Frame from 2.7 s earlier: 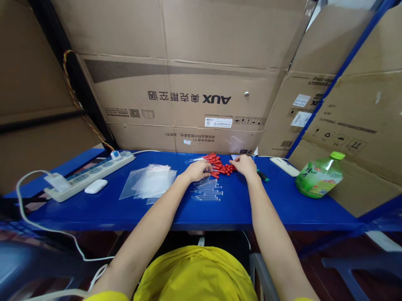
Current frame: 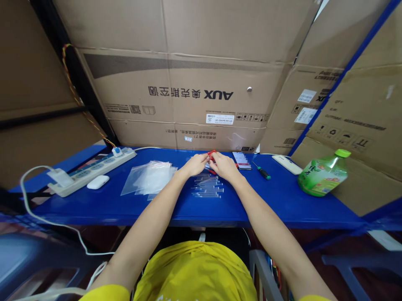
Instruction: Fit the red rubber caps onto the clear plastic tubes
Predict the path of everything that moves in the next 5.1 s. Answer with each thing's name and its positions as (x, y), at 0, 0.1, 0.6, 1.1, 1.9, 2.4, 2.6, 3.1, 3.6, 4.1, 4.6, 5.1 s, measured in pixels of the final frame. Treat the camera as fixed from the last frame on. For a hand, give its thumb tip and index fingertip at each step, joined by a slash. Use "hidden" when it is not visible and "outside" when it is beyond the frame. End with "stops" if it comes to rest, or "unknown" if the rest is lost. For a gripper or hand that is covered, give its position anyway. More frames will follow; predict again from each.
right hand: (210, 161)/(210, 159) (210, 160)/(211, 159) (210, 158)/(210, 159) (213, 153)/(212, 159) (212, 161)/(213, 160) stops

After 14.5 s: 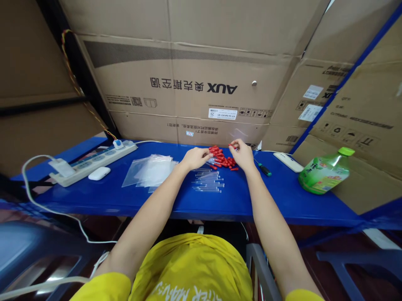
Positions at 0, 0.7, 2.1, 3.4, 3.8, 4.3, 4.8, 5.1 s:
left hand: (211, 155)/(206, 159) (210, 164)/(213, 163) (215, 153)/(212, 159) (215, 152)/(214, 158) stops
right hand: (230, 147)/(230, 146) (237, 160)/(240, 162) (214, 155)/(214, 156) (216, 155)/(214, 152) (217, 154)/(215, 153) (219, 154)/(215, 149) (216, 155)/(214, 152) (216, 155)/(214, 154)

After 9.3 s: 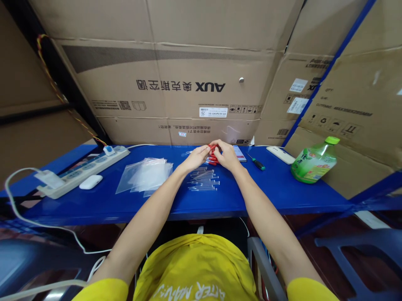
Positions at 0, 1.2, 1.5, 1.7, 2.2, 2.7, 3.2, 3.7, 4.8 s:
right hand: (216, 149)/(210, 147) (213, 151)/(210, 150) (211, 153)/(209, 150) (210, 153)/(208, 150) (211, 152)/(208, 150) (212, 151)/(210, 148) (213, 150)/(209, 147) (211, 152)/(208, 151) (210, 153)/(208, 155)

